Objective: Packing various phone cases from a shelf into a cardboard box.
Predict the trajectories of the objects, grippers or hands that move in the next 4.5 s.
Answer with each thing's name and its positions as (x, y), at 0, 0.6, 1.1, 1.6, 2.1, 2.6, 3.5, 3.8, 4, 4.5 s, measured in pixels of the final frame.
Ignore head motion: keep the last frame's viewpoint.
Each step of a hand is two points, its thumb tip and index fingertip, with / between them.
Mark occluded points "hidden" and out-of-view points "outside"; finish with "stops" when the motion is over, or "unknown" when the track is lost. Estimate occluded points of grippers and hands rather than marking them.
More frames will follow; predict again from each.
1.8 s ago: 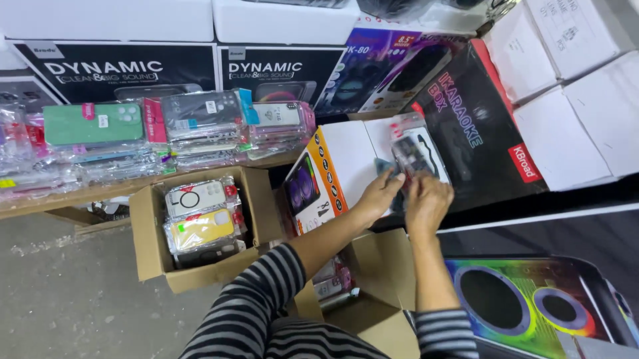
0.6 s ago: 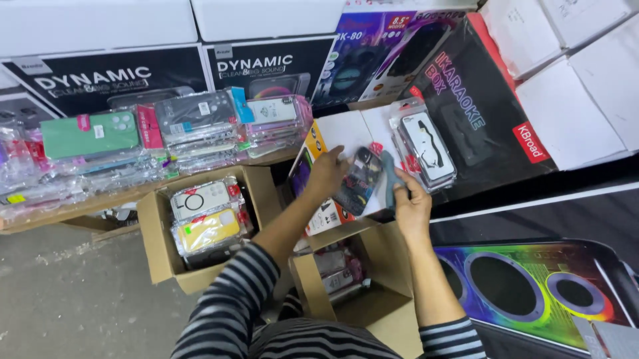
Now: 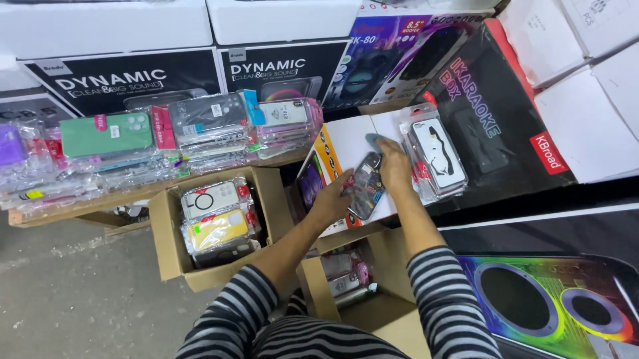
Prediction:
grey-blue cleaning cloth: (375, 142) (362, 201) (423, 186) (345, 184) (399, 169) (399, 168) (394, 173) stops
dark patterned phone case: (365, 185) (372, 184) (370, 162) (370, 182) (361, 186) (326, 160) (209, 228) (213, 237) (224, 245) (224, 245)
left hand: (346, 197)/(351, 173) (351, 200)/(357, 178) (353, 181)/(363, 171) (350, 201)/(335, 175) (344, 203)/(334, 180) (297, 186)/(294, 169) (177, 237)/(175, 229) (180, 253)/(174, 240) (194, 242)/(189, 229) (327, 190)/(331, 178)
right hand: (386, 153)/(376, 142) (371, 215)/(362, 202) (423, 194)/(430, 183) (354, 198)/(342, 188) (401, 182)/(394, 172) (402, 182)/(399, 172) (238, 220)/(234, 208) (240, 230)/(243, 213) (247, 227)/(249, 214) (413, 166)/(430, 149)

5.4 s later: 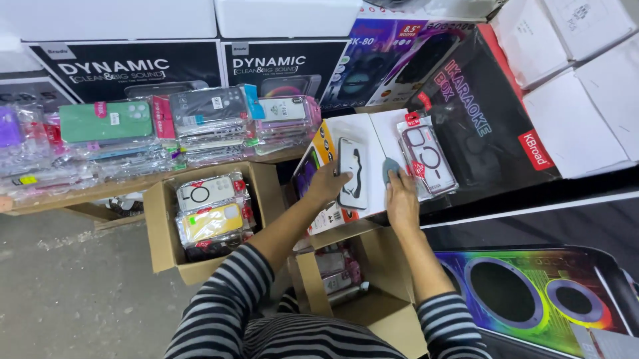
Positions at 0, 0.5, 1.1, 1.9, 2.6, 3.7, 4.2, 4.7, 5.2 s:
grey-blue cleaning cloth: (390, 170) (343, 178) (367, 147) (417, 181) (337, 167) (401, 180) stops
white phone case with black figure: (352, 174) (356, 167) (354, 175) (355, 153) (361, 176) (341, 167) (245, 201) (206, 223) (217, 217)
left hand: (351, 175)/(344, 165) (343, 194)/(338, 166) (349, 195)/(340, 166) (345, 171)/(351, 164) (332, 191)/(327, 188) (302, 178)/(310, 170) (200, 213)/(199, 204) (194, 239)/(180, 226) (327, 184)/(329, 173)
right hand: (389, 185)/(390, 171) (355, 190)/(347, 172) (374, 161)/(368, 149) (418, 189)/(421, 175) (348, 169)/(341, 165) (408, 160)/(384, 161) (278, 195)/(288, 174) (261, 225)/(267, 206) (382, 168)/(380, 155)

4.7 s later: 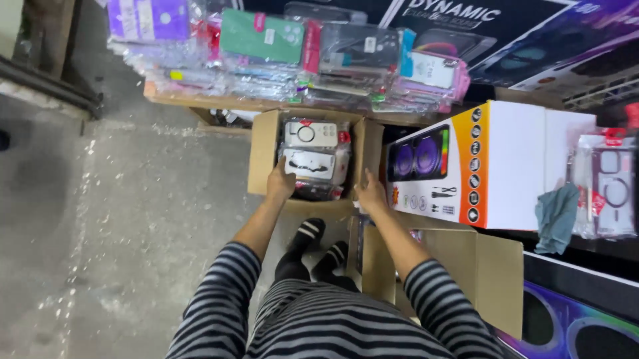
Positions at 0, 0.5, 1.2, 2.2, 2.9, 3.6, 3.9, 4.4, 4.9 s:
grey-blue cleaning cloth: (556, 217) (556, 217) (556, 217) (586, 207) (501, 186) (556, 182) (532, 193) (613, 220) (498, 165)
clear phone case with magnetic ring: (611, 191) (611, 191) (629, 185) (551, 155) (526, 182) (523, 186) (524, 184) (563, 187) (532, 186)
left hand: (293, 175)/(285, 158) (460, 180)/(466, 168) (566, 208)/(567, 198) (543, 162)/(532, 154) (482, 190)/(492, 177) (484, 194)/(492, 171) (483, 192)/(491, 170) (527, 194)/(543, 193) (481, 189)/(476, 177)
right hand: (356, 187)/(367, 170) (544, 190)/(550, 175) (621, 214)/(624, 216) (572, 208)/(601, 195) (496, 216)/(499, 186) (541, 197)/(556, 180) (521, 217)/(526, 196) (613, 231)/(629, 214) (495, 190)/(493, 172)

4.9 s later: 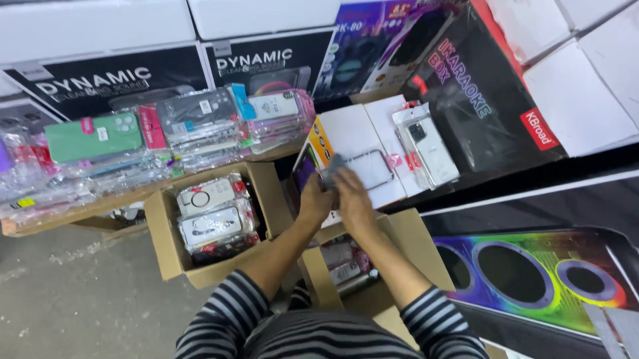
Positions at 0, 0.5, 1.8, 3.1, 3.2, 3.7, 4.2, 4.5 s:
grey-blue cleaning cloth: (334, 168) (385, 154) (393, 179) (393, 179) (393, 179) (393, 179) (393, 160) (362, 179)
clear phone case with magnetic ring: (364, 173) (351, 180) (218, 210) (199, 197) stops
whitish phone case with black camera block: (431, 150) (431, 150) (431, 150) (426, 152) (420, 153) (418, 155) (361, 178) (355, 174)
left hand: (335, 191)/(330, 182) (331, 194)/(323, 181) (178, 224)/(171, 216) (373, 186)/(379, 176) (381, 185)/(386, 176) (395, 179)/(396, 173) (354, 170)/(349, 162) (338, 185)/(338, 164)
right hand: (339, 188)/(331, 175) (392, 165)/(381, 158) (240, 200)/(245, 181) (416, 177)/(439, 158) (410, 177)/(436, 160) (409, 177)/(434, 160) (390, 179)/(386, 164) (368, 190)/(363, 177)

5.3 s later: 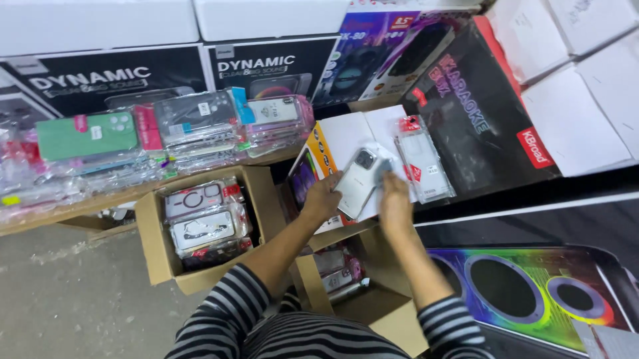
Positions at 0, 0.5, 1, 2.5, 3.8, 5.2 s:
grey-blue cleaning cloth: (382, 172) (389, 167) (397, 166) (393, 176) (393, 176) (400, 169)
whitish phone case with black camera block: (358, 182) (359, 179) (367, 179) (329, 186) (211, 245) (211, 245)
clear phone case with red labels: (423, 164) (423, 164) (423, 164) (423, 164) (423, 164) (359, 168)
left hand: (336, 193)/(338, 175) (342, 189)/(336, 175) (356, 196)/(341, 165) (283, 201)/(290, 191) (210, 227)/(208, 213) (344, 171)/(339, 158)
right hand: (386, 189)/(381, 174) (397, 182)/(391, 166) (403, 186)/(400, 165) (346, 174)/(345, 172) (253, 214)/(247, 200) (407, 177)/(410, 157)

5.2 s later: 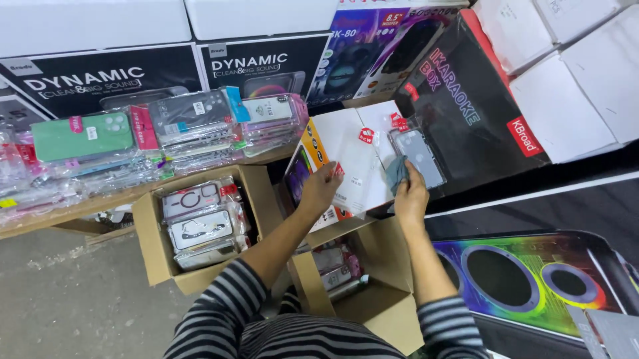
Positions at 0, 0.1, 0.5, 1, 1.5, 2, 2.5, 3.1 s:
grey-blue cleaning cloth: (396, 174) (382, 176) (349, 149) (364, 170) (382, 176) (406, 171) (329, 167) (390, 181)
clear phone case with red labels: (354, 174) (354, 171) (353, 180) (353, 177) (354, 177) (359, 170) (368, 177) (350, 174)
left hand: (339, 177)/(334, 164) (339, 184)/(336, 166) (338, 192)/(339, 171) (337, 192)/(336, 171) (334, 186)/(323, 165) (359, 204)/(360, 190) (330, 192)/(319, 166) (323, 181)/(313, 168)
right hand: (404, 182)/(405, 162) (387, 191)/(384, 170) (360, 153)/(345, 139) (367, 183)/(359, 169) (390, 186)/(384, 172) (412, 178)/(412, 161) (340, 170)/(328, 163) (397, 192)/(393, 181)

